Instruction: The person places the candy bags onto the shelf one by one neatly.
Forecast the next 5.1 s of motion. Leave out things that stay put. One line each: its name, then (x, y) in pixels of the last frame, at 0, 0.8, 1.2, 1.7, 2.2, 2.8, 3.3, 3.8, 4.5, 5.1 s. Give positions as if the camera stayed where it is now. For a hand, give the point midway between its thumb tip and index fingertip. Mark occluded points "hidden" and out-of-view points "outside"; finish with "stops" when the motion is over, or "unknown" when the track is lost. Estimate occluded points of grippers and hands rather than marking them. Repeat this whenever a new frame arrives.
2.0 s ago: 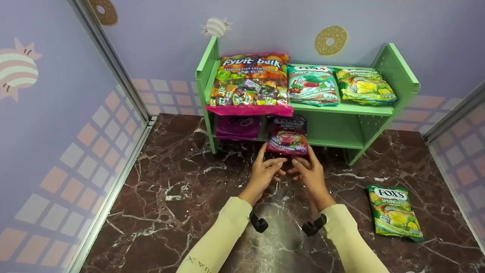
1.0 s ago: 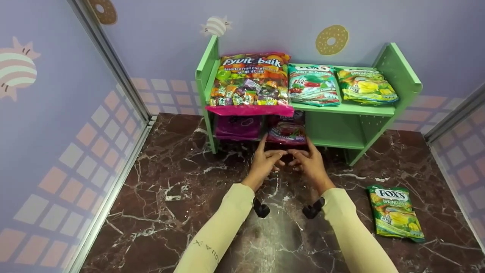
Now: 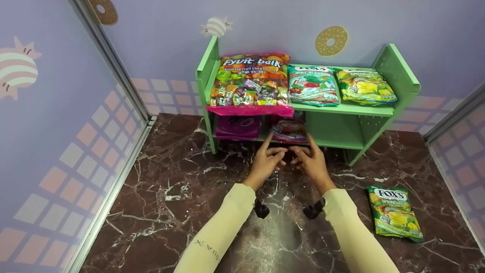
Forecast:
green and yellow Fox's candy bag: (395, 214) (395, 214) (395, 214) (395, 214) (395, 214) (395, 214) (393, 213) (391, 212) (372, 210) (357, 207)
left hand: (275, 138) (284, 148) (287, 153) (289, 162) (293, 168) (297, 177) (296, 181) (296, 182) stops
right hand: (300, 138) (312, 145) (323, 154) (344, 167) (370, 181) (394, 196) (404, 202) (401, 202) (384, 200) (368, 199)

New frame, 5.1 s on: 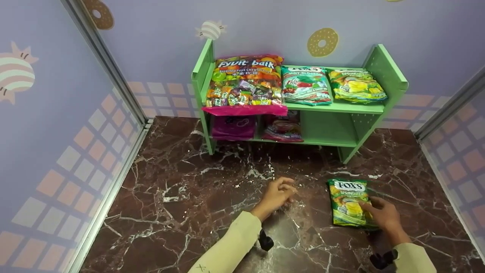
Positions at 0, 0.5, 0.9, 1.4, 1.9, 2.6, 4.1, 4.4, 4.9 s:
green and yellow Fox's candy bag: (351, 202) (337, 201) (325, 199) (312, 196) (312, 196) (313, 195) (315, 183) (318, 177) (321, 168)
left hand: (292, 183) (291, 186) (290, 187) (290, 188) (289, 191) (295, 198) (296, 185) (298, 180) (300, 171)
right hand: (363, 196) (349, 194) (338, 193) (327, 190) (329, 196) (326, 199) (328, 189) (331, 183) (335, 175)

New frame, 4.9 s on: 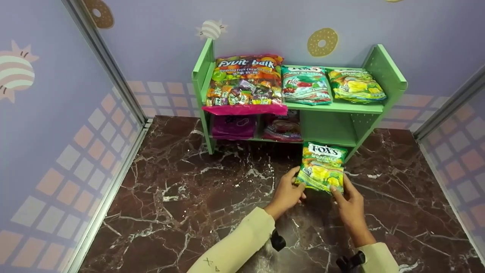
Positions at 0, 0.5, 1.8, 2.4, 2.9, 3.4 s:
green and yellow Fox's candy bag: (321, 167) (324, 158) (327, 146) (327, 138) (326, 132) (324, 128)
left hand: (300, 171) (304, 161) (306, 152) (298, 167) (291, 177) (286, 181)
right hand: (334, 175) (337, 164) (337, 153) (336, 144) (336, 138) (335, 133)

